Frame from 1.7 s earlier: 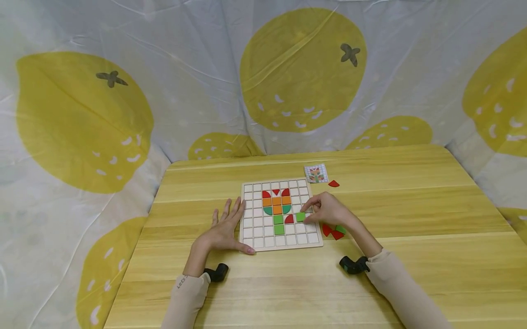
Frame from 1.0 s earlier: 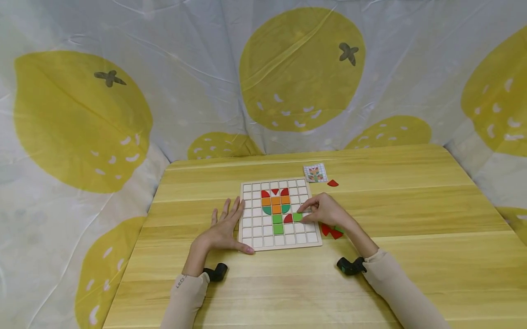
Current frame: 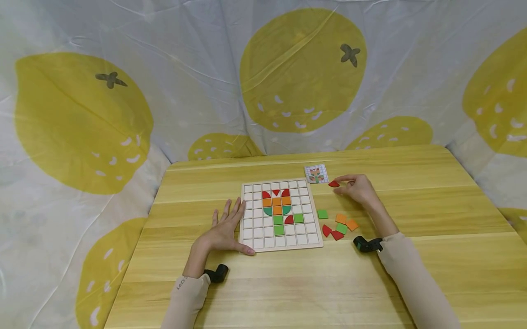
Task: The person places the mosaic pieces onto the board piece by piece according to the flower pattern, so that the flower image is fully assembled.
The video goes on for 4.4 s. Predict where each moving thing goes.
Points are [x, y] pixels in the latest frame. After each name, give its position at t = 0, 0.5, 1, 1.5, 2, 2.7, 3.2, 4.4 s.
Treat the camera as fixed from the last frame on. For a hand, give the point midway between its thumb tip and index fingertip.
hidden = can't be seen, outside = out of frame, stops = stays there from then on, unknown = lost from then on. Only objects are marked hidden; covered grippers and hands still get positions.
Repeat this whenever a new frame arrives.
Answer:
red quarter-circle tile: [333, 184] [330, 195] [320, 206] [303, 228] stops
orange square tile: [341, 218] [341, 218] [341, 218] hidden hidden hidden hidden [332, 210]
right hand: [330, 186] [324, 197] [313, 209] [297, 231] [296, 230] [293, 230] [303, 220] [330, 209]

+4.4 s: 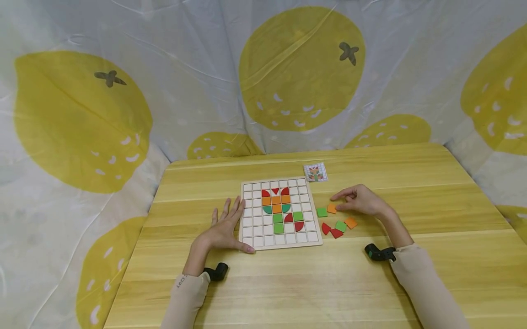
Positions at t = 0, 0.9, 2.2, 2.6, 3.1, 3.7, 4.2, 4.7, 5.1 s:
orange square tile: [332, 208] [329, 205] [293, 225] [291, 226] stops
right hand: [329, 207] [327, 206] [291, 227] [288, 229] [285, 230] [303, 214] [323, 213] [319, 215] [309, 215]

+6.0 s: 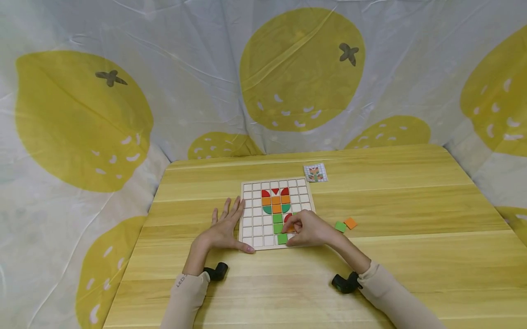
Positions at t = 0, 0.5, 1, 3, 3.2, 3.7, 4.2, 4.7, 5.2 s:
red quarter-circle tile: hidden hidden hidden [325, 224] [327, 215] [327, 214] [327, 211] stops
right hand: [280, 242] [276, 242] [276, 242] [319, 224] [323, 216] [325, 215] [328, 217] [321, 214] [318, 214]

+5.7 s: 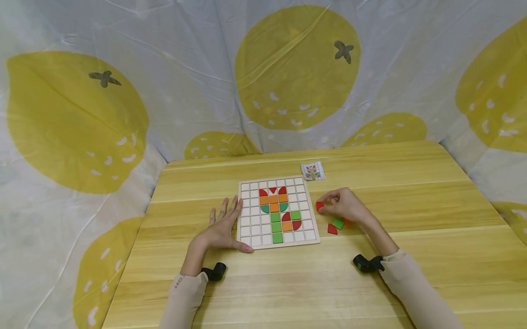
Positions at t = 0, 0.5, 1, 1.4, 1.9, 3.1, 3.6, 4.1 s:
red quarter-circle tile: [319, 206] [299, 208] [269, 218] [266, 219] stops
right hand: [314, 209] [292, 211] [263, 221] [258, 222] [259, 221] [267, 217] [317, 209] [336, 219]

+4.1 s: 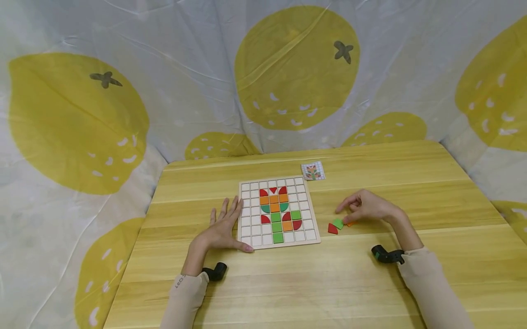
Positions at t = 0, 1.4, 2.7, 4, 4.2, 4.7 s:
green square tile: [338, 223] [325, 207] [257, 219] stops
right hand: [336, 219] [322, 209] [253, 220] [295, 206] [316, 207] [342, 216]

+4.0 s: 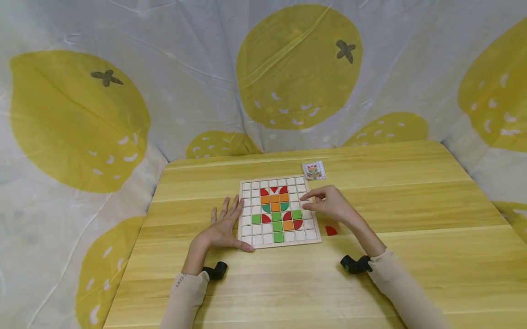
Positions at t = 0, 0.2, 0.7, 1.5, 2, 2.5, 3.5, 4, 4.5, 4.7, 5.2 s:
orange square tile: [349, 220] [349, 220] [348, 220] [336, 212] [296, 213] [269, 225] stops
right hand: [296, 205] [317, 206] [343, 216] [332, 215] [292, 216] [264, 228] [263, 230] [264, 227] [305, 212] [320, 215] [324, 229]

